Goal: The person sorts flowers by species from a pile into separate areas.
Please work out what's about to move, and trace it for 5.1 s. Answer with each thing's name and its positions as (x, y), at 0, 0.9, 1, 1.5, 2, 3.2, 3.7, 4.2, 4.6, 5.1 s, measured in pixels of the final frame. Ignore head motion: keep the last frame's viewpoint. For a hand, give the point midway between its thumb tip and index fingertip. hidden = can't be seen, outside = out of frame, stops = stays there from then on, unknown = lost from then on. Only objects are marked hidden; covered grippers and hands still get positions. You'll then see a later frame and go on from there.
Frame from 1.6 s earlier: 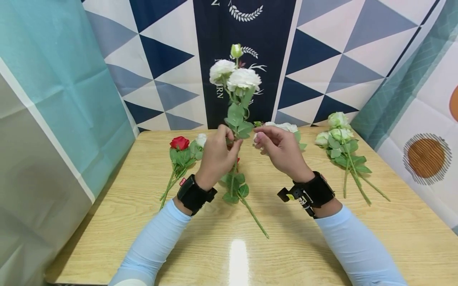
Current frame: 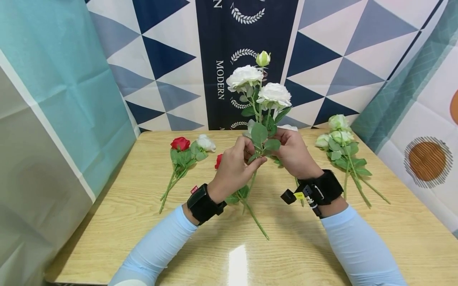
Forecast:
white multi-bloom flower stem: (260, 127) (294, 125) (294, 128) (287, 143) (287, 150) stops
red rose: (176, 165) (176, 165) (176, 165) (176, 165) (176, 165) (178, 163) (177, 163) (164, 149) (151, 141) (153, 131)
left hand: (267, 157) (226, 129) (220, 126) (205, 121) (200, 126) (178, 169) (178, 167) (168, 159) (162, 152) (160, 142)
right hand: (269, 138) (304, 125) (304, 128) (303, 141) (304, 148) (313, 145) (312, 144) (315, 141) (316, 139) (317, 135)

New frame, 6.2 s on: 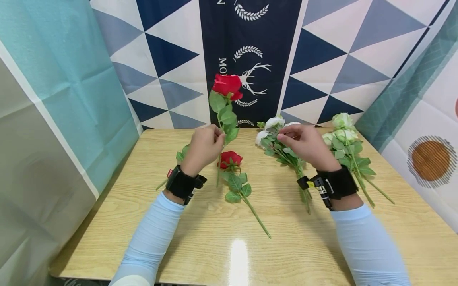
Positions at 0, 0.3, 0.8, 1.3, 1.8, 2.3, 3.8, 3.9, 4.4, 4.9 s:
red rose: (223, 127) (237, 134) (253, 139) (256, 142) (256, 143) (257, 141) (238, 184) (238, 185) (240, 185) (249, 190)
single white rose: (182, 159) (182, 159) (182, 159) (182, 159) (182, 159) (182, 159) (182, 159) (182, 159) (182, 153) (180, 146)
left hand: (230, 137) (245, 144) (258, 153) (262, 155) (263, 154) (266, 156) (186, 165) (185, 166) (184, 164) (183, 153)
right hand: (286, 135) (272, 140) (268, 136) (265, 140) (266, 143) (265, 142) (250, 185) (249, 186) (248, 181) (261, 160)

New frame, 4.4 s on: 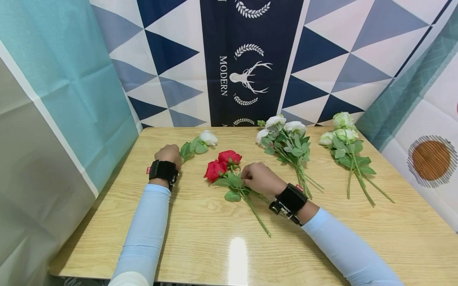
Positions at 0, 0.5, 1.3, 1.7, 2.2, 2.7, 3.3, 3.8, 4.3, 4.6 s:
red rose: (241, 185) (250, 190) stops
single white rose: (186, 156) (183, 148) (205, 117) (238, 119) (261, 132) (263, 139) (267, 124) (277, 117) (293, 126) (290, 141)
left hand: (185, 163) (184, 152) (210, 133) (237, 132) (257, 146) (257, 144) (266, 147) (266, 142) (253, 133) (255, 135)
right hand: (249, 181) (262, 160) (272, 136) (267, 136) (270, 135) (269, 137) (269, 135) (280, 128) (299, 131) (298, 142)

